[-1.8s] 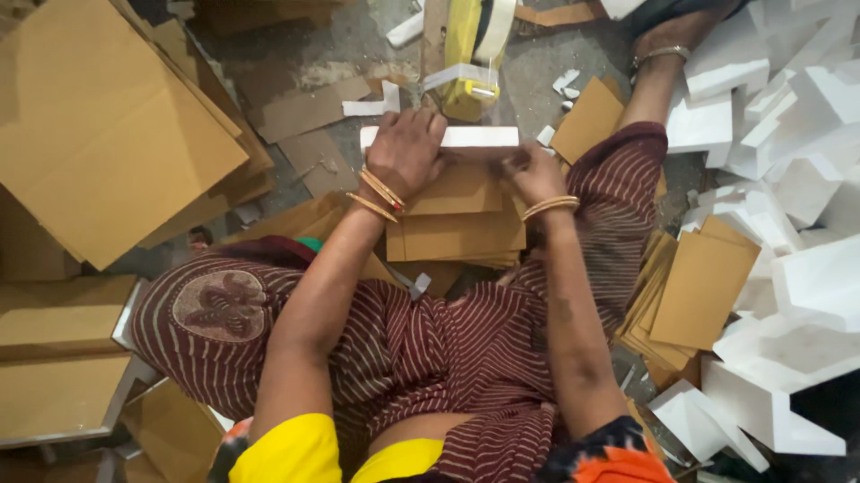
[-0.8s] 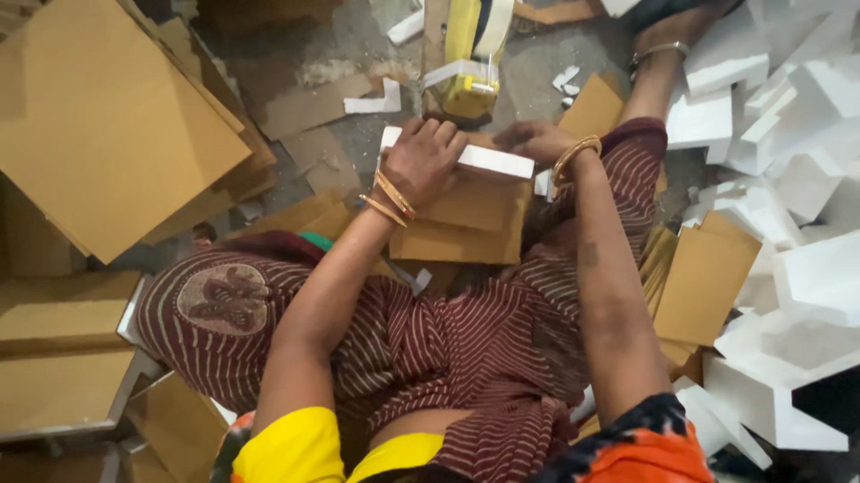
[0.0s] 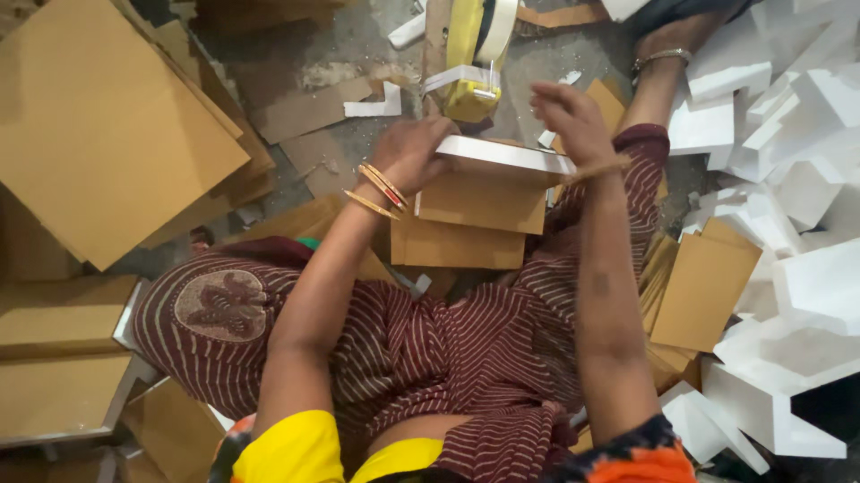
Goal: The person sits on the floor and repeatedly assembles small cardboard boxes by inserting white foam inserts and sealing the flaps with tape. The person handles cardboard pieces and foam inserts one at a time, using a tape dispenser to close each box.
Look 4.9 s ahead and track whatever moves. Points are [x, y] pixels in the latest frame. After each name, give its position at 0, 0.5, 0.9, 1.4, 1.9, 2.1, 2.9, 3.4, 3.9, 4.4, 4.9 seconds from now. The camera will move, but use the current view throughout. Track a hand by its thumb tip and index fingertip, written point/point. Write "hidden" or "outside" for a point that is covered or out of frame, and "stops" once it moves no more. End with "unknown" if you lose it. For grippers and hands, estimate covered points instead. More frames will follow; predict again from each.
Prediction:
cardboard-covered L-shaped foam piece: [489, 177] [494, 179] [503, 178] [502, 180] [502, 178] [502, 179] [503, 185] [555, 140] [439, 167] stops
left hand: [453, 163]/[447, 135] [450, 159]/[457, 130] [451, 164]/[458, 134] [451, 163]/[454, 139] [447, 164]/[448, 131] [432, 163]/[443, 138] [442, 166]/[446, 143] [501, 172]/[480, 100] [433, 153]/[445, 130] [438, 151]/[444, 126] [434, 149]/[444, 123]
right hand: [542, 104]/[536, 86] [469, 170]/[467, 163] [459, 182]/[457, 172] [502, 156]/[502, 152] [474, 111]/[478, 121] [472, 116]/[478, 119] [491, 122]/[506, 116] [575, 165]/[595, 153] [532, 142]/[527, 131] [504, 127]/[499, 129] [482, 168]/[482, 166]

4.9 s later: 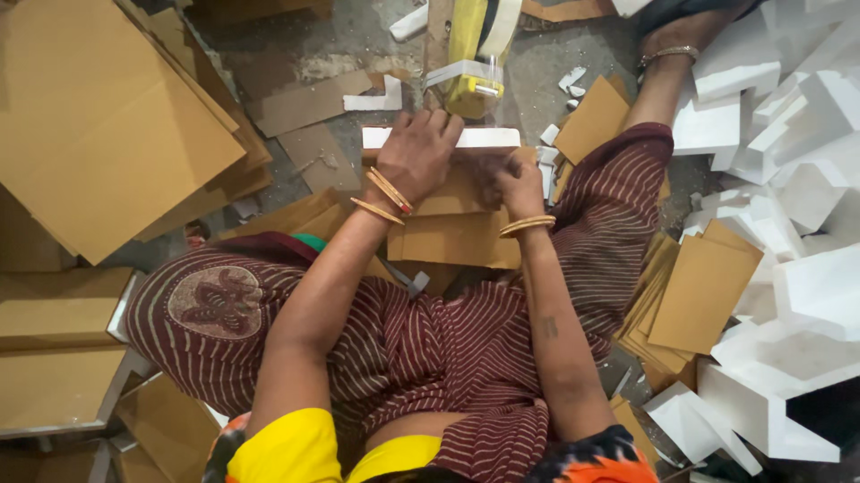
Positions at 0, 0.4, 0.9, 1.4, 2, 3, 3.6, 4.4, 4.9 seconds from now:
cardboard-covered L-shaped foam piece: [446, 164] [443, 162] [442, 158] [442, 166] [463, 185] [503, 177] [503, 180] [498, 179] [497, 202]
left hand: [444, 148]/[455, 122] [443, 156]/[453, 124] [436, 147]/[453, 122] [437, 155]/[457, 126] [459, 167]/[470, 146] [452, 156]/[464, 122] [458, 166]/[453, 139] [433, 166]/[449, 135] [442, 168]/[456, 154]
right hand: [492, 167]/[491, 166] [517, 133]/[509, 119] [491, 107]/[484, 111] [486, 123]/[483, 120] [516, 193]/[523, 159] [461, 182]/[460, 176] [492, 169]/[492, 169] [477, 122]/[485, 128] [500, 166]/[506, 156]

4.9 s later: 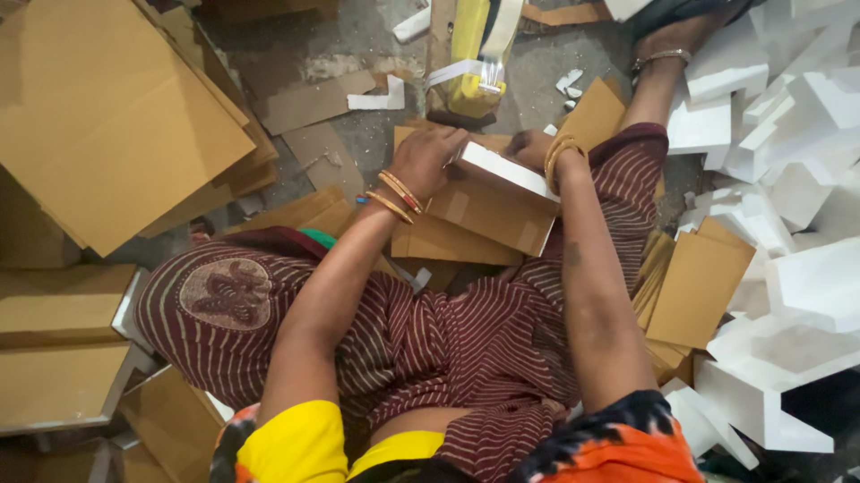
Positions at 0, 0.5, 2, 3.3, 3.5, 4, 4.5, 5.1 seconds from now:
white L-shaped foam insert: hidden hidden hidden [810, 253] [520, 243] [527, 198] [531, 183] [477, 200]
large folded brown cardboard sheet: [443, 236] [443, 236] [443, 236] [443, 236] [443, 236] [443, 236] [467, 215] [474, 138]
left hand: [447, 162]/[461, 147] [476, 179]/[485, 125] [463, 178]/[466, 131] [459, 176]/[468, 119] [449, 160]/[462, 127] [451, 161]/[454, 128] [480, 175]/[491, 120] [435, 130]/[445, 114]
right hand: [502, 161]/[507, 152] [521, 190]/[519, 159] [541, 171]/[536, 141] [812, 277]/[847, 273] [574, 257]/[577, 231] [547, 215]/[547, 204] [580, 194]/[574, 163] [513, 205]/[523, 170]

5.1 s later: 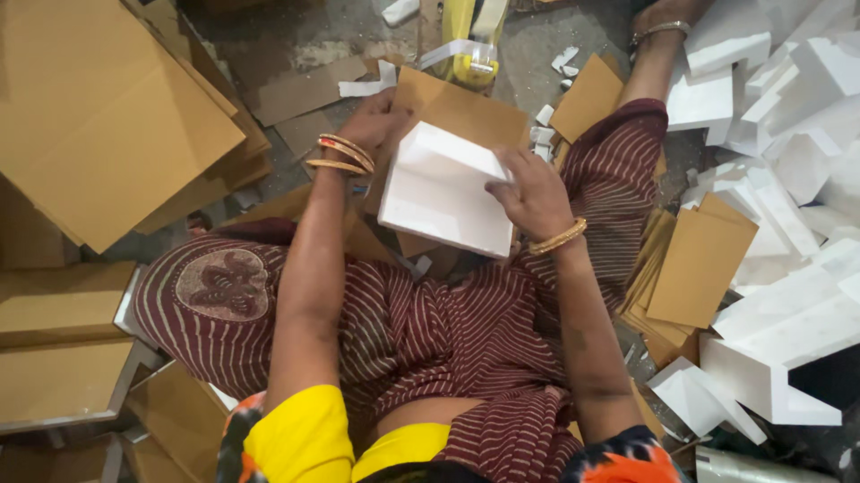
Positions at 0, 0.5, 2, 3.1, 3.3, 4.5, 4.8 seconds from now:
white L-shaped foam insert: [450, 185] [440, 180] [461, 151] [469, 148] [470, 145] [472, 146] [462, 151]
large folded brown cardboard sheet: [443, 121] [444, 128] [464, 109] hidden hidden hidden hidden
small folded brown cardboard sheet: [699, 268] [699, 268] [699, 268] [718, 260] [721, 255] [769, 235] [515, 221]
left hand: [408, 116]/[418, 98] [417, 165]/[411, 125] [408, 133]/[418, 112] [459, 141]/[441, 102] [460, 141]/[443, 102] [451, 140]/[450, 104] [447, 142]/[446, 108]
right hand: [488, 188]/[495, 151] [475, 184]/[487, 142] [490, 146]/[520, 102] [669, 270]/[725, 262] [679, 263]/[718, 257] [789, 265]/[833, 251] [565, 229]/[554, 208]

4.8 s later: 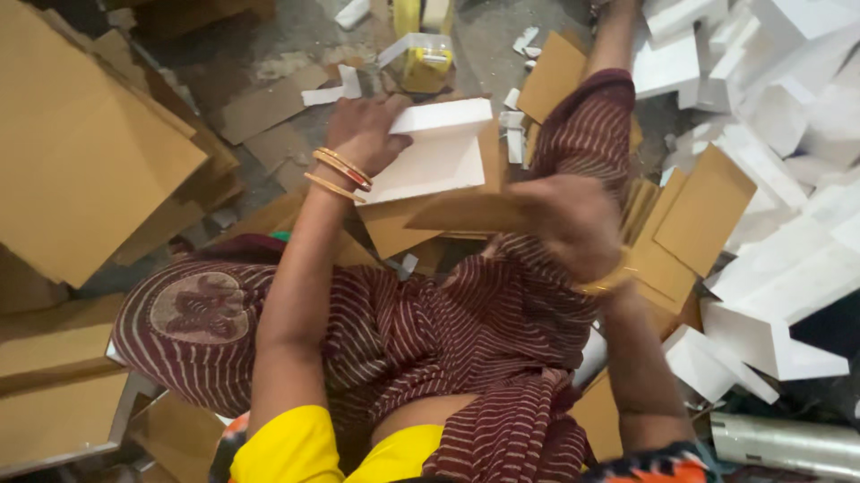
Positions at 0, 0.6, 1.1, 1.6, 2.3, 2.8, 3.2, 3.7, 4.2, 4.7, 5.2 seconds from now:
white L-shaped foam insert: [427, 148] [415, 121] [422, 117] [420, 114] [419, 115] [390, 119] [390, 110] [388, 111] [393, 112] [392, 108] [397, 113]
small folded brown cardboard sheet: [484, 212] [402, 163] [423, 158] [413, 154] [413, 157] [398, 157] [399, 152] [391, 153] [398, 157] stops
left hand: [411, 141]/[405, 106] [415, 152]/[400, 107] [392, 146]/[402, 102] [376, 142]/[371, 101] [378, 142]/[357, 101] [378, 129]/[368, 98] [404, 136]/[379, 95] [398, 137]/[378, 86] [391, 139]/[378, 85] [373, 123]/[379, 79] [380, 127]/[386, 93]
right hand: [535, 215]/[520, 195] [439, 145]/[433, 130] [463, 144]/[519, 81] [448, 137]/[489, 87] [449, 133]/[476, 101] [416, 131]/[440, 101] [476, 95]/[466, 66] [453, 107]/[451, 106] [449, 138]/[449, 139] [460, 81]/[449, 82] [449, 95]/[437, 90]

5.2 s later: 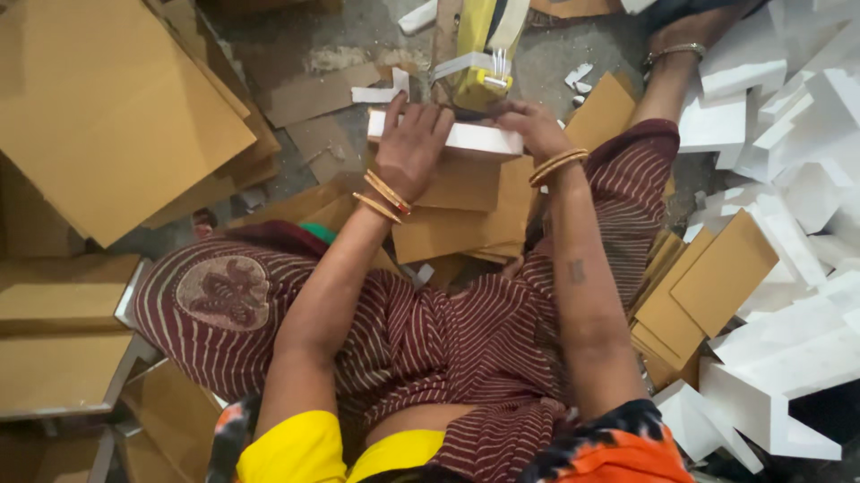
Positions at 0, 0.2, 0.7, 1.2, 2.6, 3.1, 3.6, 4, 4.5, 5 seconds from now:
white L-shaped foam insert: [450, 134] [459, 146] [472, 147] [506, 151] [518, 146] [521, 141] [513, 156] [513, 161] [547, 103] [426, 130]
large folded brown cardboard sheet: hidden hidden hidden [512, 137] hidden hidden hidden [514, 144] [500, 98] hidden
small folded brown cardboard sheet: [457, 182] [459, 192] [465, 197] [490, 195] [487, 192] [490, 190] [497, 197] [498, 205] [543, 161] [439, 174]
left hand: [433, 147]/[447, 116] [442, 152]/[460, 124] [440, 148]/[458, 123] [447, 160]/[459, 125] [464, 162]/[464, 128] [455, 157]/[452, 132] [460, 166]/[462, 136] [459, 174]/[461, 139] [506, 167]/[475, 82] [443, 140]/[455, 115]
right hand: [503, 123]/[491, 115] [507, 144]/[493, 128] [519, 187]/[528, 152] [532, 83]/[527, 83] [514, 149]/[518, 143] [488, 102]/[495, 112] [487, 128]/[492, 129] [510, 131]/[522, 125] [557, 165]/[587, 145] [516, 192]/[524, 173]

